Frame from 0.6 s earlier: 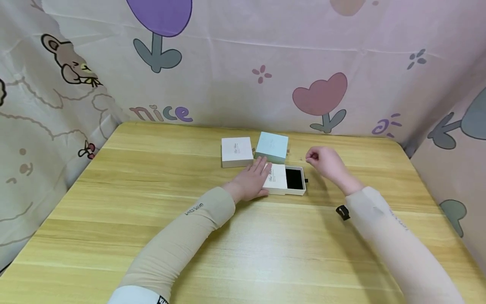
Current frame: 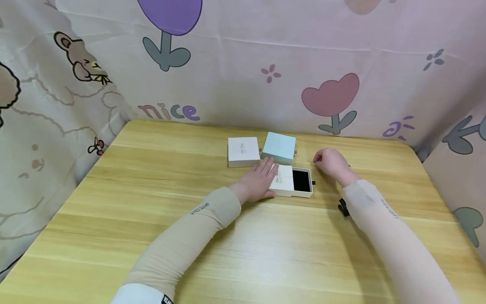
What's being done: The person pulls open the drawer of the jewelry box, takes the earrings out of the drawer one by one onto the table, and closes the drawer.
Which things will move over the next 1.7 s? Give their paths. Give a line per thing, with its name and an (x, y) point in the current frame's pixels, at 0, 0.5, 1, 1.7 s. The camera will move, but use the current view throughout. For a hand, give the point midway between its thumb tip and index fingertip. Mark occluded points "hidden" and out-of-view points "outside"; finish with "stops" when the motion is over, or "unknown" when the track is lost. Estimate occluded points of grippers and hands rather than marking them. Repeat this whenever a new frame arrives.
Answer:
right hand: (312, 163) (311, 163) (312, 162) (305, 185)

